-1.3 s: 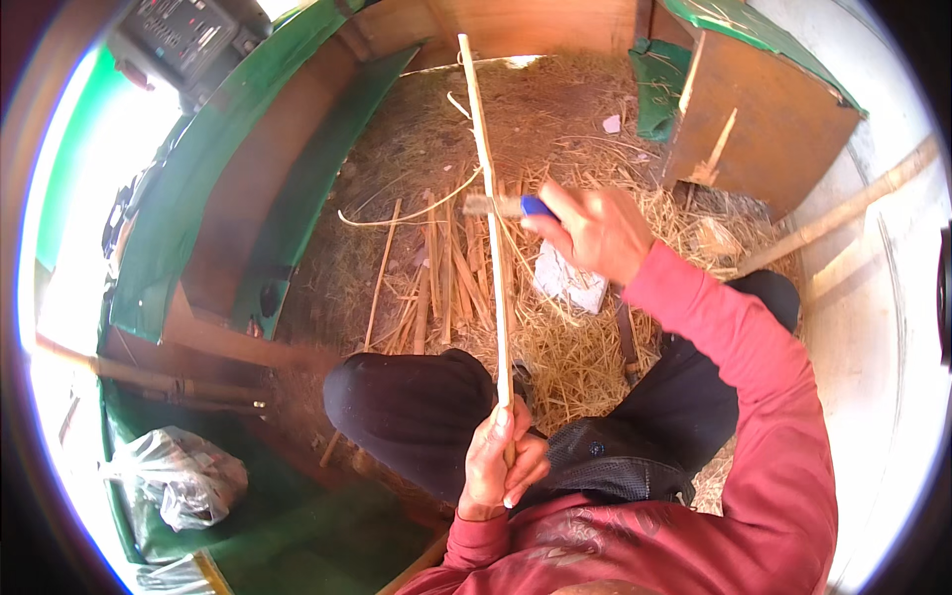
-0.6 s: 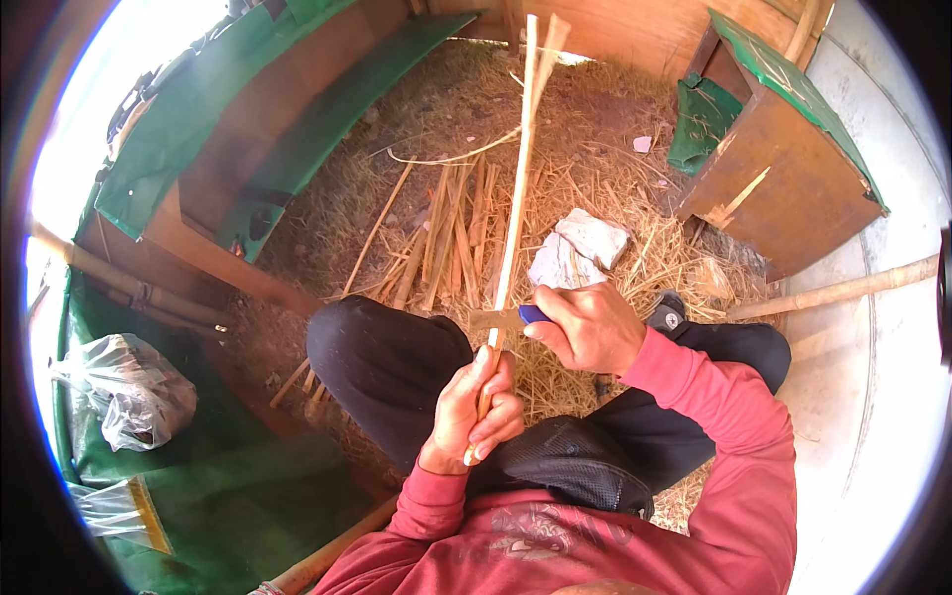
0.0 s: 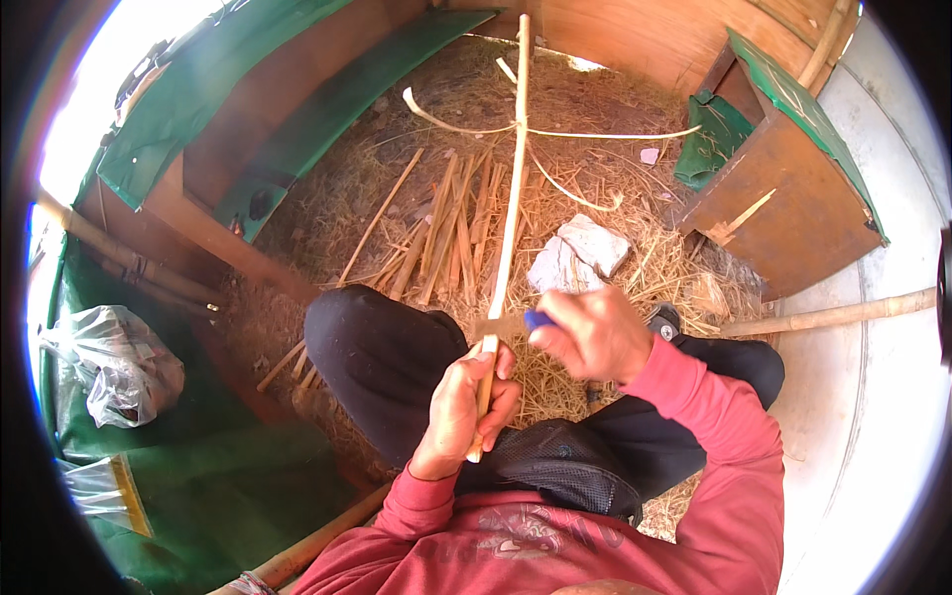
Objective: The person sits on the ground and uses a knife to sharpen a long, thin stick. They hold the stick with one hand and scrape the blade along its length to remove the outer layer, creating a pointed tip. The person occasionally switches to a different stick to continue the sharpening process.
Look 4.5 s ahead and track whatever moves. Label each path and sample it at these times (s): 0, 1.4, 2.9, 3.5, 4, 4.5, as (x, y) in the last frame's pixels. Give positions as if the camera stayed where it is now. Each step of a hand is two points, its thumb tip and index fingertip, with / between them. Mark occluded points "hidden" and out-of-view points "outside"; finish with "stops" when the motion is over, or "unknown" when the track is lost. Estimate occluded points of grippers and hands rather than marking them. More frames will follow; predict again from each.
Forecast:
long thin bamboo stick: (510, 235) (484, 248) (508, 231) (545, 241) (517, 211) (513, 206)
small blue-handled knife: (528, 321) (494, 298) (540, 308) (696, 149) (526, 307) (544, 289)
left hand: (480, 349)/(503, 376) (471, 327)/(494, 343) (478, 331)/(516, 343) (495, 364)/(523, 387) (496, 336)/(519, 351) (503, 331)/(527, 344)
right hand: (529, 334)/(550, 313) (504, 299)/(531, 274) (539, 319)/(563, 306) (690, 145)/(699, 173) (517, 326)/(547, 303) (665, 187)/(652, 205)

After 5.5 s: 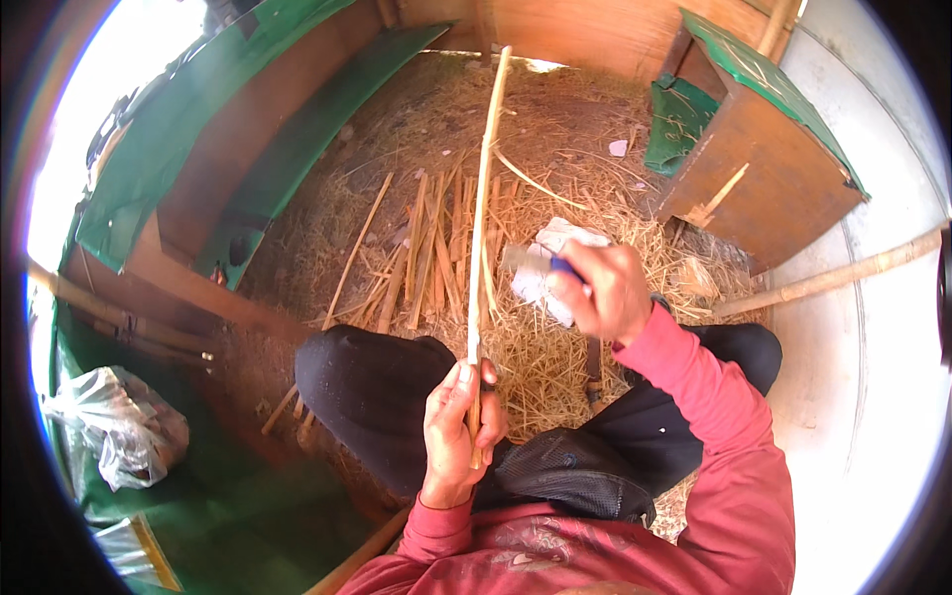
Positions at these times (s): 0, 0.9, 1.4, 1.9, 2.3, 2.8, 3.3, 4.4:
long thin bamboo stick: (478, 250) (483, 244) (544, 249) (486, 233) (510, 251) (517, 259) (546, 274) (544, 193)
small blue-handled knife: (555, 265) (611, 191) (638, 155) (516, 345) (566, 234) (559, 244) (587, 205) (554, 378)
left hand: (463, 365)/(491, 376) (456, 368)/(497, 382) (462, 403)/(508, 434) (461, 385)/(480, 428) (472, 381)/(479, 420) (482, 372)/(494, 353) (500, 403)/(528, 390) (541, 172)/(531, 194)
right hand: (544, 282)/(567, 274) (611, 211)/(617, 230) (619, 153)/(630, 159) (504, 364)/(525, 329) (530, 237)/(560, 222) (546, 245)/(556, 258) (564, 211)/(584, 209) (587, 399)/(605, 393)

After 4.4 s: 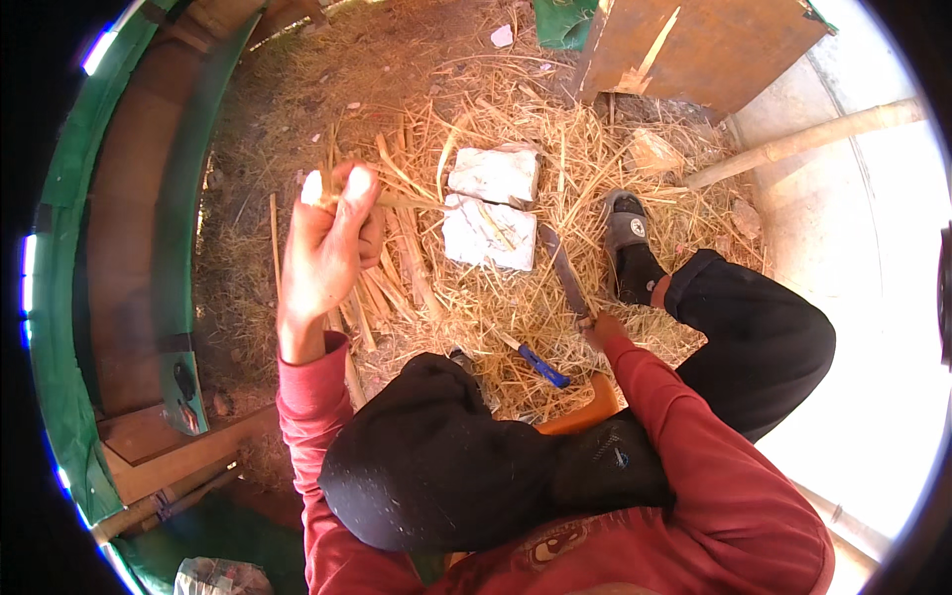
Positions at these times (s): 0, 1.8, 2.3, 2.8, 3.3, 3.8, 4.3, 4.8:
long thin bamboo stick: (390, 199) (380, 215) (385, 222) (380, 216) (364, 229) (374, 221) (375, 220) (390, 226)
long dark machete: (567, 278) (527, 250) (436, 212) (509, 252) (451, 199) (483, 246) (497, 233) (505, 224)
left hand: (366, 175)/(372, 211) (298, 148)/(316, 194) (325, 194)/(323, 206) (313, 176)/(316, 197) (303, 194)/(305, 223) (311, 177)/(314, 206) (312, 180)/(313, 207) (315, 217)/(318, 210)
right hand: (582, 329)/(598, 313) (549, 279)/(557, 297) (504, 289)/(493, 288) (528, 291)/(534, 297) (492, 281)/(496, 293) (501, 272)/(512, 283) (523, 275)/(529, 281) (530, 271)/(532, 283)

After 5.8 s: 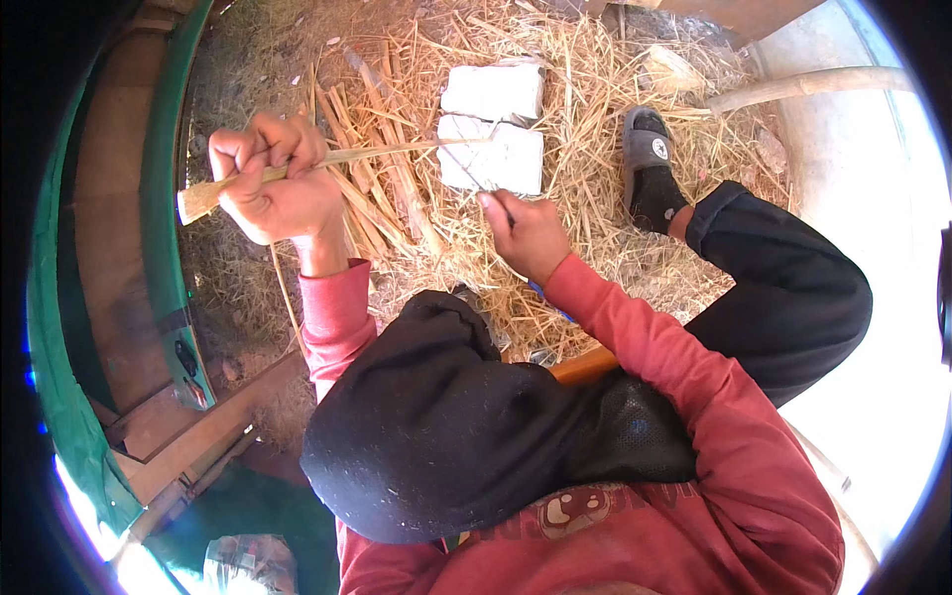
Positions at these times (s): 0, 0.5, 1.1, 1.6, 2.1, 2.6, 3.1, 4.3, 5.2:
long thin bamboo stick: (345, 155) (350, 148) (339, 159) (351, 142) (355, 141) (355, 145) (348, 150) (317, 302) hidden
long dark machete: (469, 174) (493, 184) (441, 116) (506, 168) (519, 162) (517, 172) (517, 161) hidden (568, 205)
left hand: (250, 160)/(253, 168) (258, 145)/(263, 155) (258, 143)/(254, 159) (275, 123)/(270, 140) (277, 124)/(261, 140) (279, 114)/(257, 130) (264, 134)/(245, 146) (228, 573)/(183, 501) (571, 594)/(619, 530)
right hand: (487, 203)/(499, 216) (501, 201)/(513, 214) (484, 193)/(492, 204) (514, 194)/(528, 209) (533, 204)/(542, 215) (527, 208)/(535, 220) (540, 201)/(541, 226) unknown

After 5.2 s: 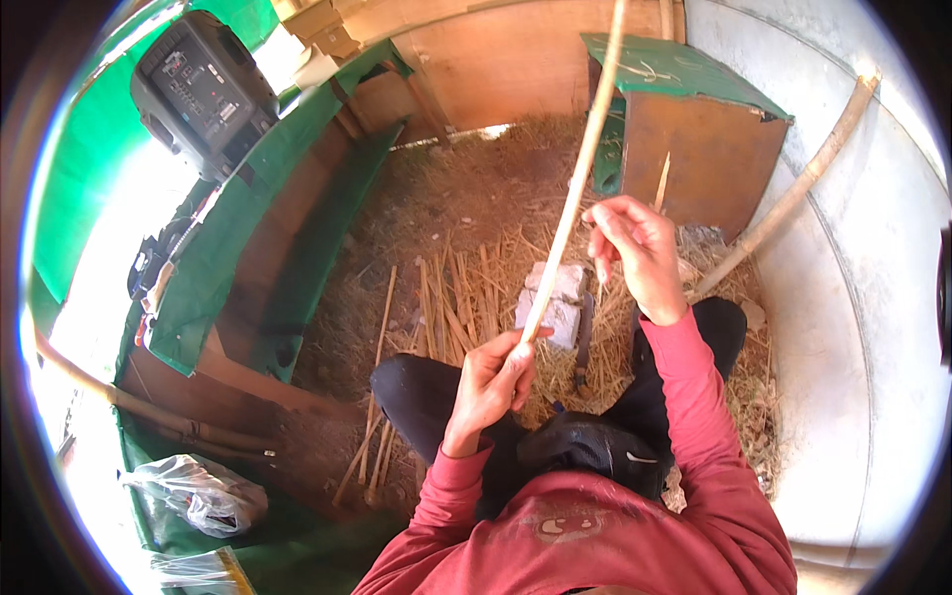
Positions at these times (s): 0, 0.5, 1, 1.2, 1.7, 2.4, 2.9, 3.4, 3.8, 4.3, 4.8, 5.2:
long thin bamboo stick: (576, 190) (435, 294) (382, 294) (362, 281) (376, 290) (389, 192) (478, 171) (486, 214) (423, 223) (475, 228) (447, 206) (469, 226)
small blue-handled knife: (558, 408) (558, 408) (558, 408) (558, 408) (563, 407) (514, 245) (497, 220) (491, 216) (488, 214) (476, 221) (464, 228) (592, 141)
left hand: (525, 345)/(545, 333) (439, 341)/(467, 313) (387, 308)/(390, 279) (377, 308)/(379, 283) (388, 326)/(404, 310) (416, 284)/(438, 265) (455, 251)/(484, 260) (471, 281)/(497, 297) (421, 290)/(447, 297) (450, 308)/(472, 325) (435, 280)/(459, 295) (461, 304)/(482, 321)
right hand: (598, 215)/(587, 224) (585, 355)/(586, 359) (617, 372)/(622, 376) (594, 394)/(604, 394) (577, 423)/(581, 416) (521, 259)/(525, 249) (494, 235)/(500, 224) (542, 220)/(545, 209) (497, 219)/(502, 213) (553, 194)/(560, 193) (468, 241)/(480, 232) (577, 140)/(587, 146)

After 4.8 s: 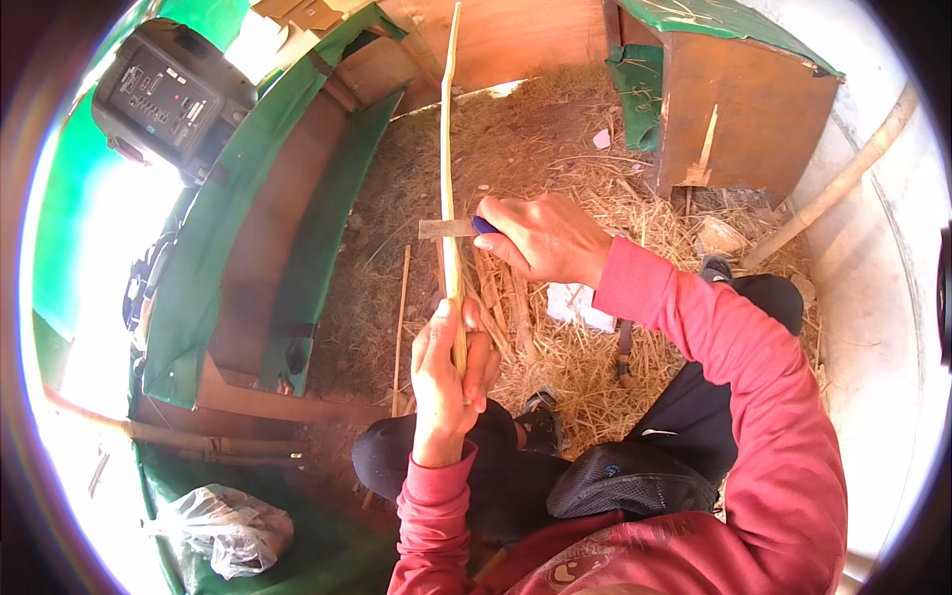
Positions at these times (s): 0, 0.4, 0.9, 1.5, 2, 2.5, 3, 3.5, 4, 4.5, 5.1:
long thin bamboo stick: (448, 193) (483, 216) (501, 176) (520, 187) (459, 233) (543, 208) (517, 210) (493, 244) (512, 227) (519, 249) (563, 230)
small blue-handled knife: (476, 226) (640, 90) (524, 241) (535, 230) (623, 69) (580, 113) (540, 263) (651, 75) (537, 272) (559, 186) (696, 58)
left hand: (441, 304)/(477, 322) (482, 328)/(511, 348) (505, 318)/(536, 328) (504, 334)/(545, 347) (467, 353)/(501, 363) (513, 410)/(564, 433) (526, 371)/(553, 390) (512, 381)/(528, 420) (520, 375)/(543, 425) (520, 389)/(542, 435) (533, 447)/(550, 496)
right hand: (484, 238)/(499, 223) (617, 88)/(628, 96) (528, 245)/(540, 223) (540, 241)/(560, 231) (620, 71)/(629, 89) (582, 124)/(603, 129) (544, 282)/(561, 253) (641, 75)/(648, 93) (532, 281)/(548, 250) (549, 188)/(574, 196) (681, 68)/(695, 93)

